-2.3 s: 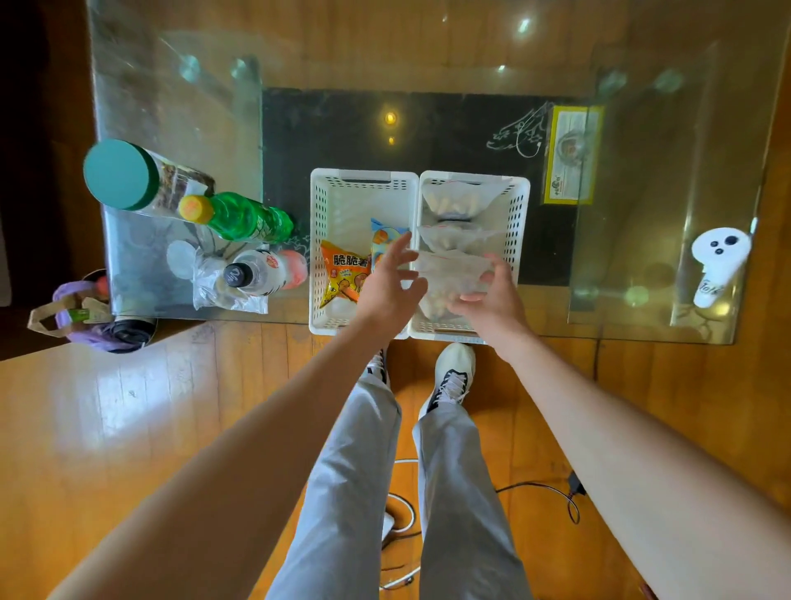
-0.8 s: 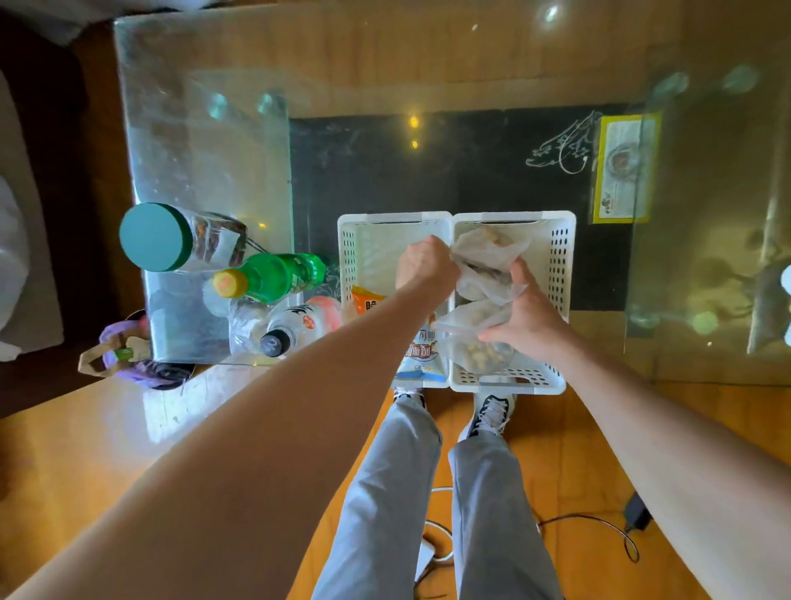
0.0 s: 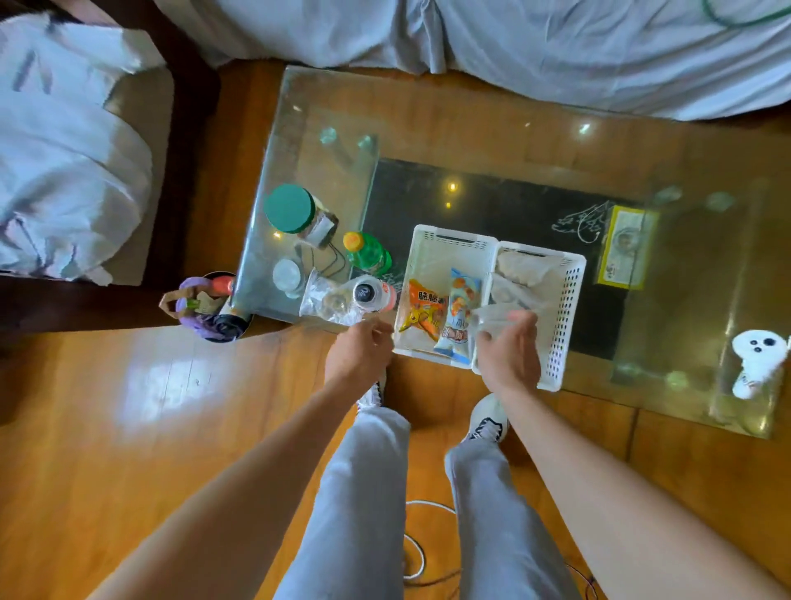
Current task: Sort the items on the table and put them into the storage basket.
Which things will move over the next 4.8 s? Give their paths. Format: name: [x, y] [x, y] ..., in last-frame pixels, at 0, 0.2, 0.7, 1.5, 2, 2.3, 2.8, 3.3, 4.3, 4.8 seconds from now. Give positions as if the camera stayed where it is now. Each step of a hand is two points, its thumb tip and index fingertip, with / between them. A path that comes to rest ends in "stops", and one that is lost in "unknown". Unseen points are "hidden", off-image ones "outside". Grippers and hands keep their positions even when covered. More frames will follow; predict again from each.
clear jar with green lid: [302, 216] [302, 216] [302, 216] [302, 216] [302, 216] [302, 216] [302, 216] [302, 216] [307, 173] [517, 277]
clear bag of nuts: [329, 299] [329, 299] [327, 294] [326, 358] [531, 374] [568, 318] [555, 305] [555, 305] [555, 305] hidden
clear bag of nuts: [497, 324] [497, 324] [497, 324] [497, 324] [497, 324] [505, 337] stops
left hand: [384, 340]/[394, 334] [303, 347]/[311, 337] [300, 301]/[294, 289] [324, 352]/[334, 352] [459, 364]/[460, 347] [483, 346]/[481, 317] [479, 344]/[474, 316] [304, 290]/[303, 286] [319, 194]/[291, 139] [553, 268]/[528, 208]
right hand: [483, 329]/[508, 316] [398, 358]/[400, 351] [320, 325]/[335, 311] [349, 355]/[341, 347] [522, 378]/[556, 365] [573, 337]/[585, 326] [529, 337]/[568, 323] [397, 282]/[412, 250] [388, 265]/[412, 228] [485, 319]/[567, 264]

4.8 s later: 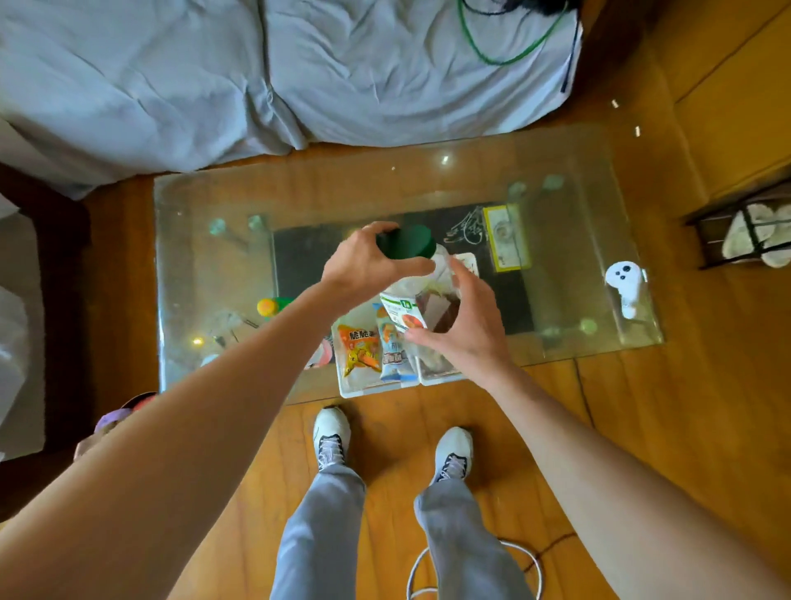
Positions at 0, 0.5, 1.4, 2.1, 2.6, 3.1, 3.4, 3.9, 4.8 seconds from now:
clear jar with green lid: [418, 285] [487, 327] [479, 310] [440, 351] [405, 343] [380, 299] [350, 293] [342, 297] [366, 281]
left hand: [435, 265]/[402, 227] [503, 287]/[460, 279] [472, 275]/[452, 273] [424, 302]/[431, 314] [358, 372]/[365, 368] [380, 378]/[372, 355] [380, 381]/[370, 351] [369, 385]/[362, 359] [395, 386]/[397, 350]
right hand: [404, 327]/[449, 260] [482, 374]/[516, 316] [478, 360]/[520, 324] [424, 362]/[465, 314] [392, 351]/[433, 299] [377, 317]/[393, 258] [360, 318]/[350, 260] [366, 317]/[335, 265] [363, 306]/[382, 248]

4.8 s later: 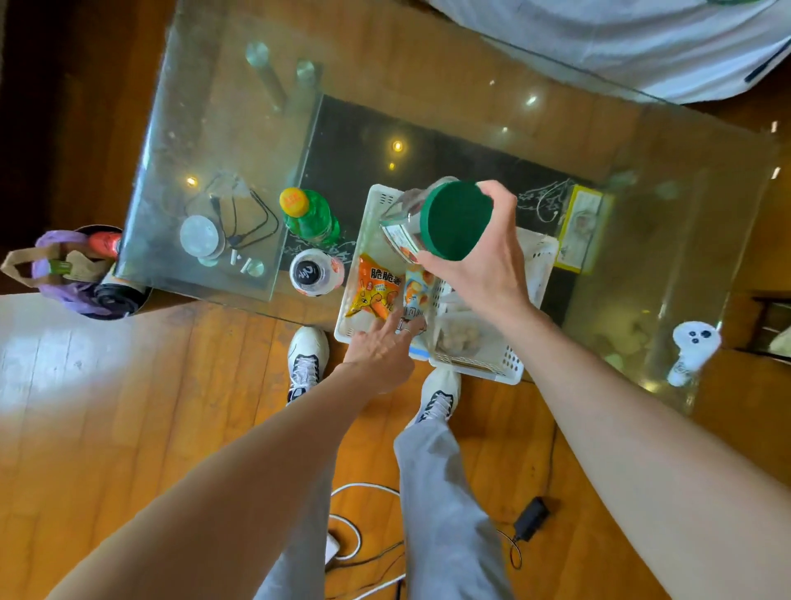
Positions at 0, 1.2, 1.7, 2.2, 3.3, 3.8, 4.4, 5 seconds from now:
clear jar with green lid: [433, 223] [572, 322] [558, 287] [654, 330] [552, 364] [539, 362] [593, 385] [609, 374]
clear bag of nuts: hidden hidden hidden [523, 286] [523, 286] [523, 286] [526, 291] [544, 269]
clear bag of nuts: [461, 332] hidden hidden [492, 326] [485, 329] [487, 338] [528, 357] [528, 357]
left hand: [403, 354]/[421, 314] [534, 380]/[497, 312] [480, 353]/[461, 294] [500, 359]/[502, 307] [447, 324]/[461, 314] [441, 327]/[457, 321] [519, 290]/[535, 280] [522, 278]/[547, 255]
right hand: [418, 256]/[477, 188] [572, 273]/[555, 261] [557, 256]/[602, 229] [618, 322]/[688, 320] [538, 404]/[555, 331] [532, 400]/[524, 332] [547, 411]/[580, 345] [558, 395]/[611, 345]

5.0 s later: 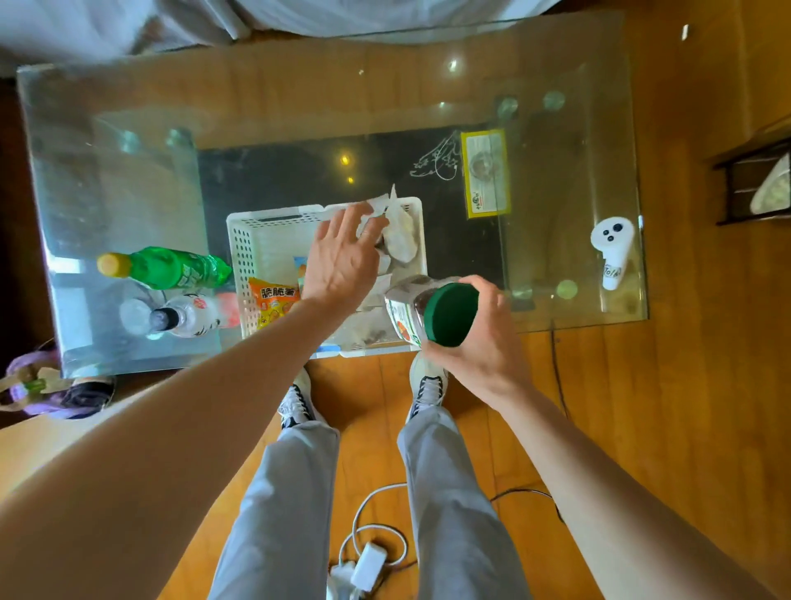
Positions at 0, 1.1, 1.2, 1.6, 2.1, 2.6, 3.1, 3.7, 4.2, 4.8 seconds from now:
clear jar with green lid: [433, 312] [417, 313] [440, 312] [487, 313] [475, 310] [357, 320] stops
clear bag of nuts: [365, 324] [352, 310] [363, 305] [399, 301] [388, 316] [263, 366] [270, 378] [347, 428] [361, 394] [333, 412]
clear bag of nuts: hidden hidden hidden [395, 274] hidden hidden hidden [378, 386] [433, 308] [396, 292]
left hand: [364, 250]/[378, 219] [344, 311]/[335, 314] [360, 309]/[350, 311] [404, 306]/[394, 316] [378, 337]/[368, 339] [264, 372]/[247, 395] [270, 387]/[253, 400] [341, 400]/[321, 410] [340, 400]/[332, 412] [326, 409]/[319, 416]
right hand: [422, 347]/[459, 281] [395, 325]/[467, 296] [419, 319]/[498, 304] [469, 315]/[543, 309] [462, 322]/[532, 301] [370, 365]/[355, 293] [368, 354]/[333, 303] [389, 408]/[369, 366] [431, 321]/[441, 324] [391, 305]/[412, 292]

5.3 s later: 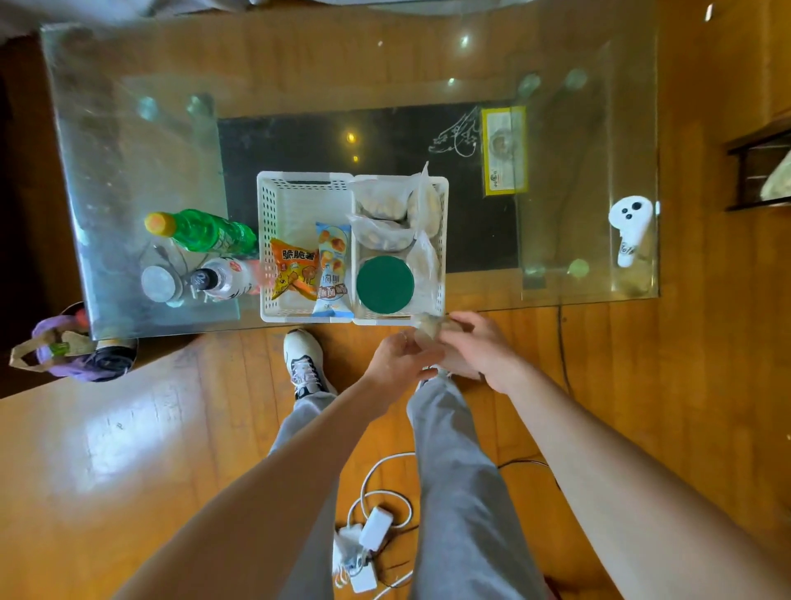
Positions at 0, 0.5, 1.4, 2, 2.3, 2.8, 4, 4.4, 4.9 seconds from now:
clear bag of nuts: [442, 346] [438, 340] [433, 172] [363, 178] [366, 186] [367, 198] [372, 189] stops
clear bag of nuts: [383, 198] [383, 198] [393, 208] [392, 225] [383, 222] [381, 232] [371, 220] stops
left hand: [441, 356]/[441, 352] [416, 334]/[411, 349] [377, 210]/[386, 196] [368, 220]/[383, 215] [357, 231]/[362, 236] [368, 237]/[382, 229] [357, 270]/[345, 275] [346, 259]/[344, 267] [361, 248]/[347, 267]
right hand: [428, 329]/[444, 313] [439, 322]/[447, 329] [455, 169]/[452, 180] [374, 171]/[379, 166] [389, 183]/[394, 170] [387, 199]/[394, 187] [398, 202]/[413, 169] [445, 238]/[448, 233] [446, 221]/[448, 222]

